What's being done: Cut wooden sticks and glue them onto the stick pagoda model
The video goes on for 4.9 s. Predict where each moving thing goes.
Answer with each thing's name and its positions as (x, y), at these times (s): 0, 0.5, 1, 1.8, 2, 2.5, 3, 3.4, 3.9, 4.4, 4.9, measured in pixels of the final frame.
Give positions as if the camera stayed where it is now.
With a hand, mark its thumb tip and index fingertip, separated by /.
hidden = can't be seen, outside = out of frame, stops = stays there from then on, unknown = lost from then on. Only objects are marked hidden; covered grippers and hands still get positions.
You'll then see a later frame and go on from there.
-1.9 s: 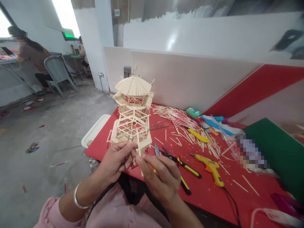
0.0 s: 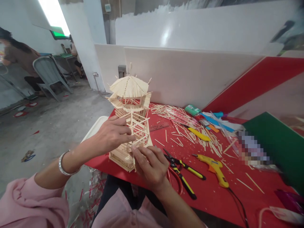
short wooden stick: (133, 144) (135, 151) (134, 152) (133, 152) (134, 152) (134, 152) (134, 153) (134, 152) (134, 152) (137, 159) (165, 183)
left hand: (133, 137)/(134, 138) (132, 140)/(134, 139) (132, 141)/(134, 140) (132, 142)/(134, 140) (132, 142)/(134, 139) (132, 141)/(133, 139) (133, 142)/(133, 140) (133, 141)/(133, 139) (133, 141)/(134, 140) (137, 152)/(135, 151) (161, 181)/(160, 186)
right hand: (137, 154)/(132, 148) (137, 150)/(135, 165) (134, 149)/(130, 157) (133, 148)/(131, 154) (133, 147)/(130, 153) (134, 146)/(130, 152) (132, 145)/(130, 153) (132, 146)/(131, 152) (131, 145)/(131, 152) (138, 159)/(143, 171) (172, 186)/(172, 190)

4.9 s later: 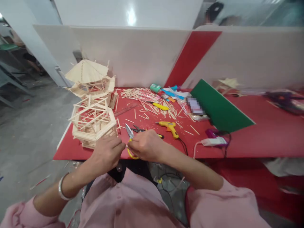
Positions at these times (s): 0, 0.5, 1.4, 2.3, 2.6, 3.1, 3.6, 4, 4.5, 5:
short wooden stick: (126, 146) (137, 132) (134, 129) (138, 130) (137, 131) (139, 134) (137, 137) (136, 137) (133, 137) (131, 138)
black and yellow snips: (142, 131) (148, 135) (162, 132) (148, 142) (147, 142) (148, 144) (155, 147) (155, 144) (152, 138) (153, 138)
left hand: (122, 145)/(123, 150) (136, 136)/(135, 139) (134, 132)/(134, 136) (134, 134)/(136, 138) (134, 134)/(136, 140) (140, 136)/(137, 142) (141, 136)/(138, 142) (138, 137)/(138, 141) (135, 137)/(134, 138) (133, 139)/(131, 139)
right hand: (131, 146)/(133, 150) (148, 146)/(150, 136) (164, 138)/(153, 139) (151, 151)/(147, 133) (150, 150)/(145, 136) (153, 153)/(147, 138) (162, 161)/(146, 145) (163, 160)/(153, 153) (153, 145)/(155, 133) (139, 149)/(136, 141)

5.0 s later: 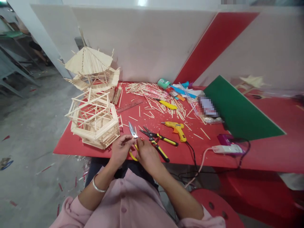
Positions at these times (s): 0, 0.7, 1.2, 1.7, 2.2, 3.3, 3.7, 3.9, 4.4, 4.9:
short wooden stick: (133, 139) (129, 140) (128, 140) (132, 141) (130, 141) (126, 144) (90, 152) (69, 126) (85, 112) (87, 108)
scissors with yellow and red handles: (136, 139) (147, 150) (147, 149) (146, 150) (146, 151) (135, 144) stops
yellow hot glue gun: (177, 128) (177, 128) (177, 128) (177, 128) (177, 128) (177, 127) (189, 124) (200, 121) (119, 91) (114, 91)
left hand: (135, 140)/(133, 140) (128, 141)/(135, 139) (128, 140)/(133, 147) (130, 140)/(135, 145) (130, 141)/(133, 146) (129, 143)/(126, 143) (90, 145)/(93, 149) (76, 124)/(66, 137) (85, 116)/(74, 118) (87, 114)/(75, 115)
right hand: (140, 150)/(138, 140) (142, 157)/(143, 143) (141, 156)/(142, 142) (141, 156)/(143, 145) (141, 155)/(142, 145) (180, 137)/(182, 135) unknown

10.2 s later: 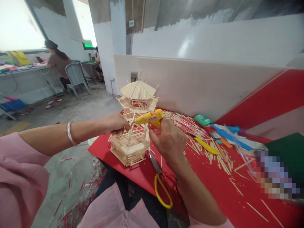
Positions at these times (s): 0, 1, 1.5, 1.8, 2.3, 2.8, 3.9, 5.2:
yellow hot glue gun: (152, 118) (152, 118) (154, 119) (153, 119) (157, 123) (155, 132) (156, 133) (158, 132)
right hand: (152, 125)/(160, 120) (155, 126)/(159, 119) (154, 125)/(160, 121) (154, 126)/(159, 123) (157, 129)/(163, 127) (156, 139)/(160, 135) (157, 139)/(160, 134) (153, 138)/(162, 136)

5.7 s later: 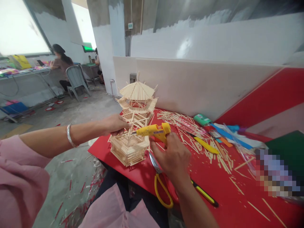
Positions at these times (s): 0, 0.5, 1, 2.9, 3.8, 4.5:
yellow hot glue gun: (157, 131) (205, 155) (218, 173) (199, 154) stops
left hand: (132, 127)/(126, 131) (113, 132)/(109, 137) (150, 195)/(151, 202) (129, 108)/(127, 109) (129, 110)/(127, 110) (116, 112)/(115, 112)
right hand: (153, 137)/(162, 138) (195, 167)/(205, 171) (221, 183)/(224, 182) (145, 104)/(143, 101) (146, 105)/(143, 102) (171, 122)/(172, 124)

